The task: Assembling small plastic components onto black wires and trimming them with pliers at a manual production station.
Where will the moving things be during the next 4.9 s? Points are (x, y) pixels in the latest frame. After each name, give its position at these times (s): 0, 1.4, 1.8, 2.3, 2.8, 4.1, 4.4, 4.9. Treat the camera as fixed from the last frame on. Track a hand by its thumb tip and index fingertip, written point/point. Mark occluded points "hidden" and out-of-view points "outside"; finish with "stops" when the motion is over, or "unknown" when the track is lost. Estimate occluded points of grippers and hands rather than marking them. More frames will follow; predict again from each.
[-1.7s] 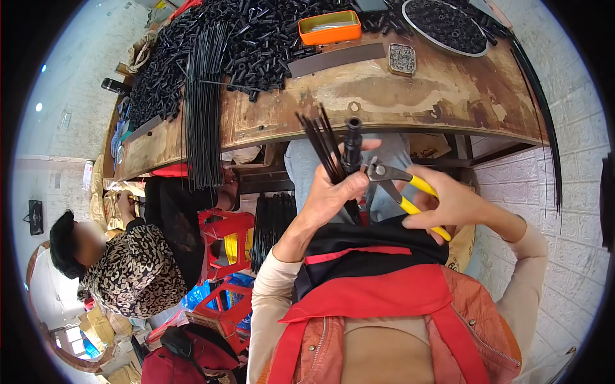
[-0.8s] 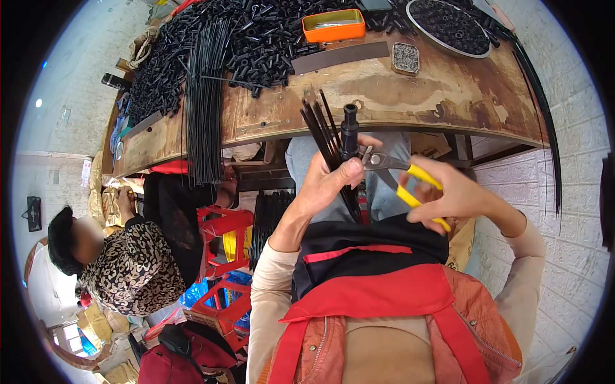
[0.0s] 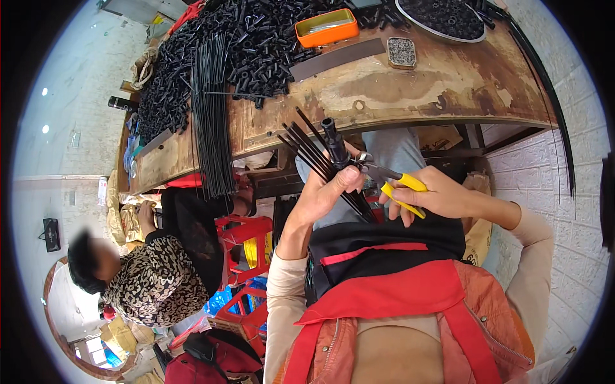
yellow-handled pliers: (396, 184) (394, 58) (396, 40) (411, 28) (414, 28) (408, 155) (402, 151) (400, 143)
bundle of black wire ribs with plastic runner: (336, 169) (356, 144) (342, 151) (332, 164) (337, 162) (344, 172) (343, 169) (340, 169)
left hand: (352, 169)/(357, 157) (366, 142)/(382, 132) (353, 146)/(369, 136) (345, 158)/(361, 148) (349, 155)/(363, 146) (349, 169)/(374, 144) (351, 168)/(371, 144) (349, 165)/(369, 139)
right hand: (394, 194)/(388, 204) (416, 58)/(412, 54) (408, 50)/(408, 45) (401, 43)/(406, 43) (402, 37)/(403, 42) (376, 167)/(378, 160) (376, 163)/(375, 156) (373, 162)/(371, 153)

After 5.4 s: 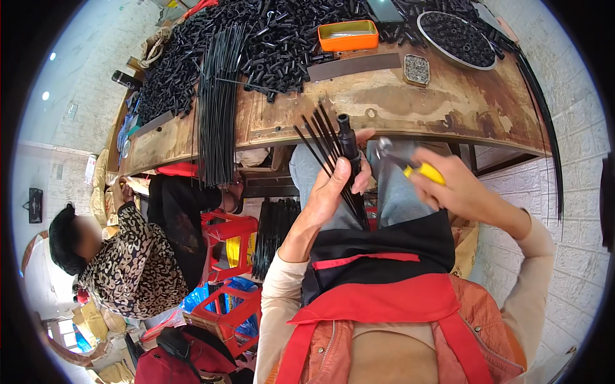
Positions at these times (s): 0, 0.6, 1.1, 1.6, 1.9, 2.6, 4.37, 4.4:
yellow-handled pliers: (411, 166) (417, 182) (412, 182) (400, 144) (427, 111) stops
bundle of black wire ribs with plastic runner: (340, 167) (355, 170) (345, 172) (342, 154) (236, 171) (470, 178) (376, 192) (376, 192)
left hand: (348, 161)/(373, 136) (361, 165)/(386, 159) (349, 164)/(380, 154) (331, 134)/(356, 128) (165, 154)/(194, 128) (349, 174)/(368, 182) (366, 172)/(377, 170) (365, 171)/(376, 168)
right hand: (414, 178)/(412, 173) (424, 194)/(410, 176) (422, 198)/(406, 183) (408, 161)/(396, 139) (401, 170)/(401, 153) (510, 190)/(517, 171) (391, 188)/(394, 167) (389, 187)/(392, 166)

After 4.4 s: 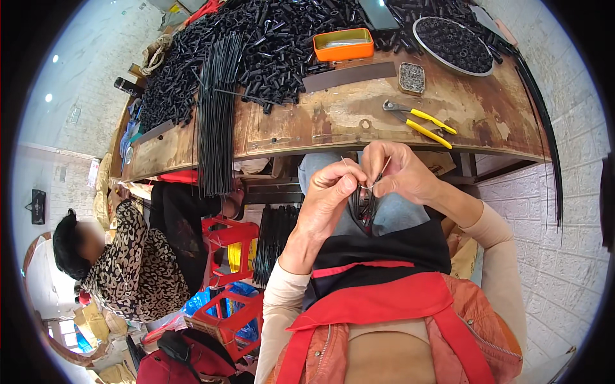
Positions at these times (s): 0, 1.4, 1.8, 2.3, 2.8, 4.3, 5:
bundle of black wire ribs with plastic runner: (363, 205) (381, 182) (391, 177) (384, 196) (383, 195) (401, 195) (387, 206)
round black plastic cap: hidden hidden (411, 123) (400, 145) (404, 148) (428, 165) (411, 181)
left hand: (352, 185)/(364, 182) (386, 168)/(386, 159) (400, 168)/(404, 143) (398, 191)/(407, 158) (398, 186)/(405, 155) (408, 177)/(412, 168) (396, 187)/(404, 179)
right hand: (376, 201)/(380, 180) (447, 53)/(440, 48) (419, 124)/(405, 112) (407, 147)/(389, 143) (416, 153)/(409, 143) (432, 183)/(440, 163) (420, 195)/(426, 181)

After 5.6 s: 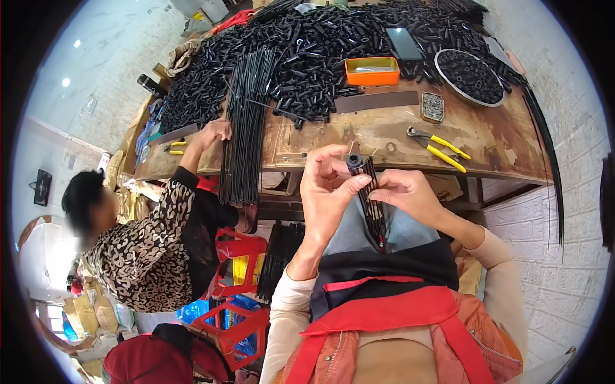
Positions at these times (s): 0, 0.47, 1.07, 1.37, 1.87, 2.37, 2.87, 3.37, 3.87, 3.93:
yellow-handled pliers: (438, 146) (438, 146) (438, 146) (438, 146) (438, 146) (439, 132) (437, 210) (449, 239) (472, 209) (472, 218)
bundle of black wire ribs with plastic runner: (372, 204) (379, 196) (381, 197) (378, 199) (369, 184) (378, 193) (385, 226) (384, 238) (393, 232) (395, 236)
round black plastic cap: (355, 161) (366, 147) (366, 140) (358, 148) (351, 148) (366, 164) (372, 195) (380, 211) (385, 207) (388, 211)
left hand: (367, 178)/(347, 153) (375, 167)/(362, 139) (376, 155)/(370, 136) (372, 155)/(369, 139) (365, 152)/(359, 134) (384, 168)/(376, 158) (393, 202)/(394, 177) (397, 228)/(401, 194) (406, 225)/(411, 193) (411, 231)/(412, 199)
right hand: (374, 196)/(372, 192) (375, 191)/(378, 190) (372, 182)/(370, 178) (367, 186)/(368, 180) (407, 178)/(411, 173) (436, 152)/(441, 139) (425, 206)/(408, 174) (436, 235)/(424, 215) (448, 234)/(440, 205) (446, 254)/(436, 223)

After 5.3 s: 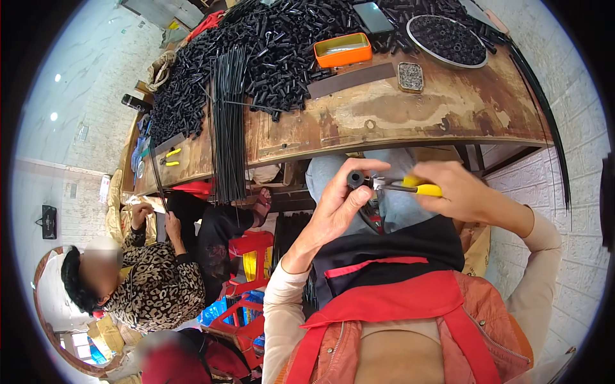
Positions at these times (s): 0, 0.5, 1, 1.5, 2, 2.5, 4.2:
yellow-handled pliers: (409, 187) (407, 187) (412, 189) (404, 170) (401, 80) (418, 58) (424, 151)
bundle of black wire ribs with plastic runner: (370, 209) (369, 210) (373, 208) (359, 187) (365, 181) (362, 182) (382, 200)
round black plastic cap: (356, 179) (356, 178) (366, 181) (331, 166) (352, 164) (353, 168) (378, 168)
left hand: (372, 191)/(381, 167) (372, 186)/(367, 177) (382, 191)/(374, 181) (350, 171)/(354, 160) (369, 166)/(372, 156) (360, 173)/(370, 148) (374, 170)/(388, 141)
right hand: (418, 193)/(414, 166) (413, 200)/(420, 204) (418, 200)/(429, 212) (409, 184)/(412, 176) (416, 82)/(413, 77) (413, 73)/(416, 76) (392, 171)/(392, 168)

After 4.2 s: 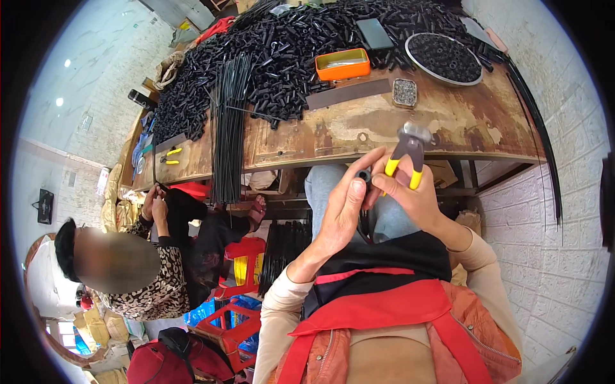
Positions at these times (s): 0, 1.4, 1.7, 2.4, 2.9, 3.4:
yellow-handled pliers: (406, 161) (396, 204) (392, 190) (377, 148) (373, 182) (376, 168)
bundle of black wire ribs with plastic runner: (365, 206) (344, 211) (341, 203) (268, 189) (270, 264) (312, 281)
round black plastic cap: (363, 177) (341, 183) (334, 170) hidden hidden hidden
left hand: (357, 177)/(375, 152) (338, 188)/(369, 165) (323, 172)/(363, 159) (203, 135)/(251, 120) (267, 232)/(283, 237) (314, 295)/(318, 298)
right hand: (376, 180)/(376, 176) (393, 208)/(414, 235) (399, 205)/(387, 192) (383, 172)/(362, 138) (376, 193)/(365, 178) (380, 177)/(372, 165)

